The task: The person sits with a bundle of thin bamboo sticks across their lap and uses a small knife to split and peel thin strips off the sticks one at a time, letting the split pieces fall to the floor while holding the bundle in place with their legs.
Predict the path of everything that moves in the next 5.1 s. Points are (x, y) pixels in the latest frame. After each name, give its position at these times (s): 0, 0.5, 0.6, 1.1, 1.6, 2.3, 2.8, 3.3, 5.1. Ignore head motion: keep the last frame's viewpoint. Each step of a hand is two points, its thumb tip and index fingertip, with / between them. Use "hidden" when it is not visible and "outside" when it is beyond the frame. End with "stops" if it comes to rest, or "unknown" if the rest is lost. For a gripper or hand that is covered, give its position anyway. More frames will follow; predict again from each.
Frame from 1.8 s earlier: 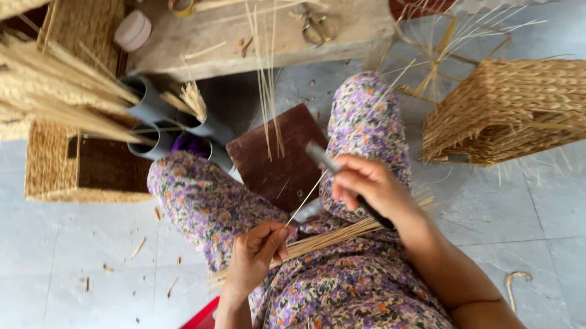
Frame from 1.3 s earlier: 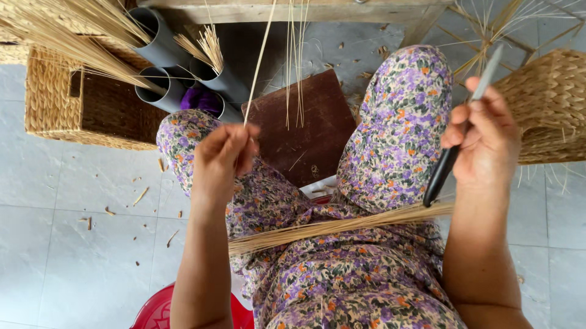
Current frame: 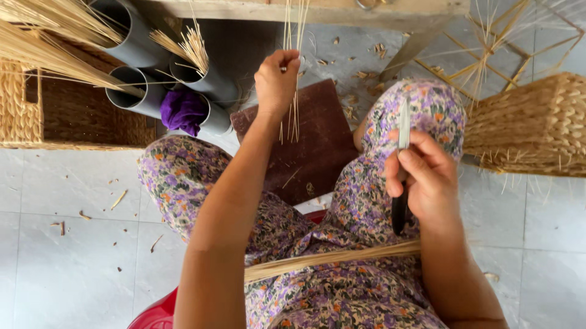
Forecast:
small knife with black handle: (402, 166) (522, 176) (531, 178) (490, 175) (493, 181) (395, 202) (460, 174) (367, 223) (406, 176)
thin bamboo stick: hidden hidden hidden hidden (358, 162) (426, 150) (424, 170) (425, 150) (410, 144)
left hand: (297, 57)/(295, 51) (322, 219)/(322, 212) (331, 244)/(329, 235) (336, 243)/(331, 240) (307, 210)/(307, 207) (312, 225)/(313, 221) (301, 233)/(302, 230) (313, 223)/(316, 219) unknown
right hand: (407, 153)/(395, 135) (548, 159)/(544, 149) (556, 163)/(555, 151) (509, 164)/(505, 152) (508, 171)/(501, 163) (389, 192)/(381, 167) (468, 160)/(461, 143) (360, 219)/(346, 185) (408, 157)/(395, 142)

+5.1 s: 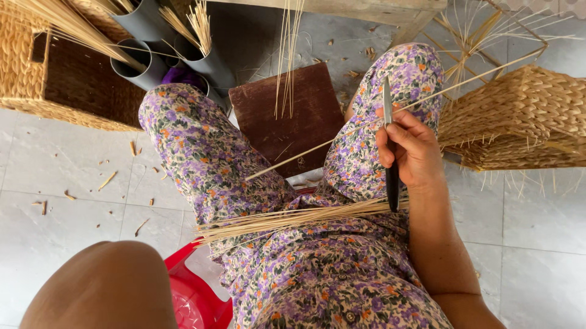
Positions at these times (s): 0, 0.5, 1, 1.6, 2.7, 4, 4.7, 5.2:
small knife with black handle: (390, 144) (396, 139) (394, 142) (374, 148) (394, 158) (447, 128) (360, 168) (346, 180)
thin bamboo stick: (394, 113) (396, 114) (396, 115) (416, 97) (453, 106) (373, 114) (417, 104) (405, 108)
right hand: (392, 126)/(381, 112) (401, 125)/(391, 111) (397, 125)/(386, 112) (375, 134)/(363, 123) (397, 150)/(381, 129) (460, 113)/(456, 85) (357, 161)/(345, 135) (343, 173)/(329, 155)

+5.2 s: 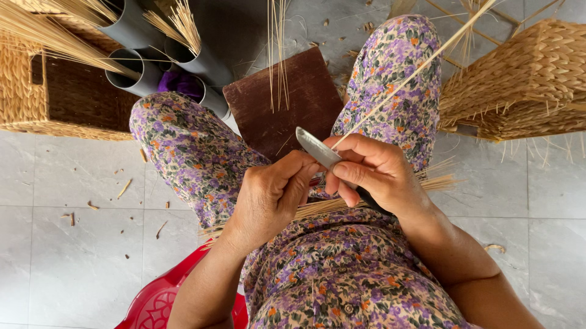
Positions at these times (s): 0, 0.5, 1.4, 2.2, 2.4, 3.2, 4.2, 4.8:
small knife with black handle: (343, 172) (375, 148) (439, 113) (347, 163) (385, 139) (397, 130) (359, 154) (346, 163)
thin bamboo stick: (398, 90) (391, 101) (387, 121) (391, 90) (388, 99) (407, 87) (396, 86) (384, 90)
left hand: (312, 168)/(319, 168) (299, 183)/(306, 185) (273, 196)/(280, 198) (308, 166)/(316, 169) (303, 174)/(311, 178) (294, 169)/(305, 167) (308, 163)/(317, 159) (302, 165)/(310, 169)
right hand: (340, 165)/(324, 147) (374, 137)/(364, 122) (447, 98)/(439, 82) (341, 157)/(329, 140) (383, 128)/(373, 119) (397, 117)/(387, 96) (358, 150)/(345, 125) (342, 156)/(329, 144)

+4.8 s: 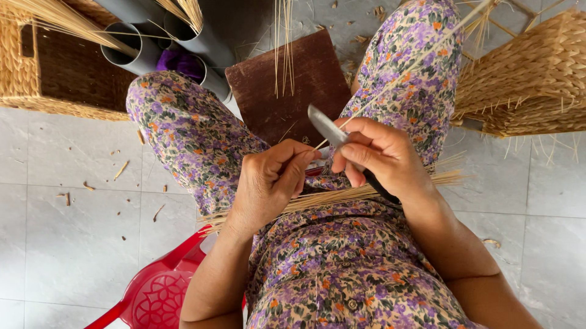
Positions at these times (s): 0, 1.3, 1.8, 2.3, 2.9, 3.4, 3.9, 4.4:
small knife with black handle: (353, 154) (356, 152) (362, 152) (409, 120) (399, 121) (472, 100) (427, 119) (461, 92)
thin bamboo stick: (398, 78) (387, 84) (407, 85) (402, 93) (404, 83) (372, 119) (368, 82) (285, 43)
left hand: (308, 154)/(316, 158) (310, 157)/(315, 158) (296, 165)/(301, 168) (278, 174)/(284, 172) (281, 175)/(286, 173) (255, 182)/(261, 180) (264, 172)/(270, 169) (245, 145)/(253, 141)
right hand: (349, 146)/(336, 133) (351, 145)/(339, 130) (363, 144)/(350, 124) (410, 107)/(398, 89) (397, 108)/(388, 90) (487, 77)/(489, 53) (435, 106)/(442, 58) (479, 66)/(491, 29)

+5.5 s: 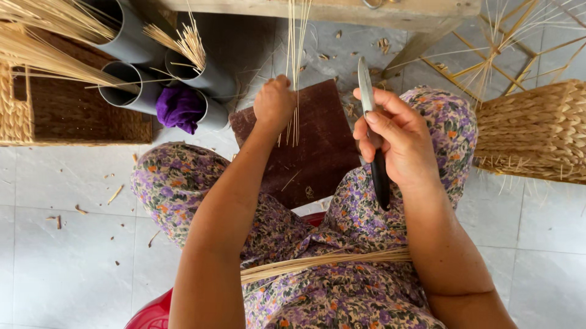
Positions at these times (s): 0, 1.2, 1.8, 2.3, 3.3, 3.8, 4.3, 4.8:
small knife with black handle: (374, 133) (473, 170) (479, 193) (369, 223) (392, 219) (409, 235) (412, 232) (411, 224)
thin bamboo stick: hidden hidden (366, 187) (384, 155) (403, 171) (355, 141) (399, 171) (404, 181)
thin bamboo strip: hidden hidden hidden hidden (460, 285) outside stops
left hand: (293, 92)/(288, 83) (331, 252)/(327, 247) (306, 223)/(305, 217) (310, 224)/(308, 216) (307, 219)/(307, 214) (288, 215)/(289, 211) (313, 238)/(314, 233) (314, 235)/(315, 227)
right hand: (372, 115)/(360, 94) (500, 141)/(493, 126) (490, 182)/(479, 167) (360, 216)/(351, 187) (386, 210)/(381, 181) (401, 222)/(391, 200) (413, 227)/(429, 171) (411, 217)/(417, 180)

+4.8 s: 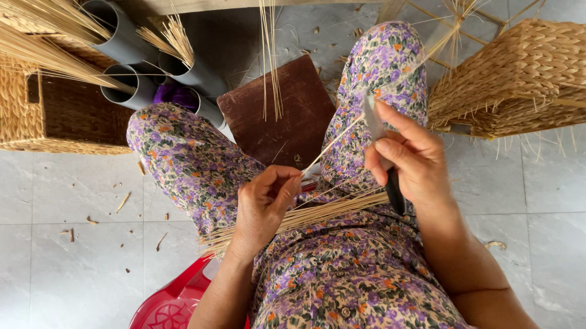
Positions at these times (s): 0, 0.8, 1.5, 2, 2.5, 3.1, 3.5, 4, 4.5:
small knife with black handle: (384, 151) (416, 148) (468, 113) (343, 174) (452, 118) (348, 170) (338, 177) (377, 147) (431, 118)
thin bamboo stick: (371, 111) (354, 99) (335, 138) (367, 125) (327, 137) (353, 116) (352, 111) (361, 121) (328, 112)
left hand: (298, 181)/(299, 175) (289, 175)/(290, 174) (267, 187)/(267, 187) (298, 181)/(298, 180) (265, 188)/(265, 186) (292, 176)/(289, 165) (291, 182)/(293, 182) (286, 190)/(287, 194) (269, 184)/(273, 185)
right hand: (383, 144)/(381, 106) (413, 131)/(400, 116) (472, 90)/(471, 69) (335, 166)/(320, 148) (461, 94)/(454, 71) (339, 160)/(325, 140) (327, 169)/(311, 152) (376, 135)/(368, 110) (430, 103)/(430, 69)

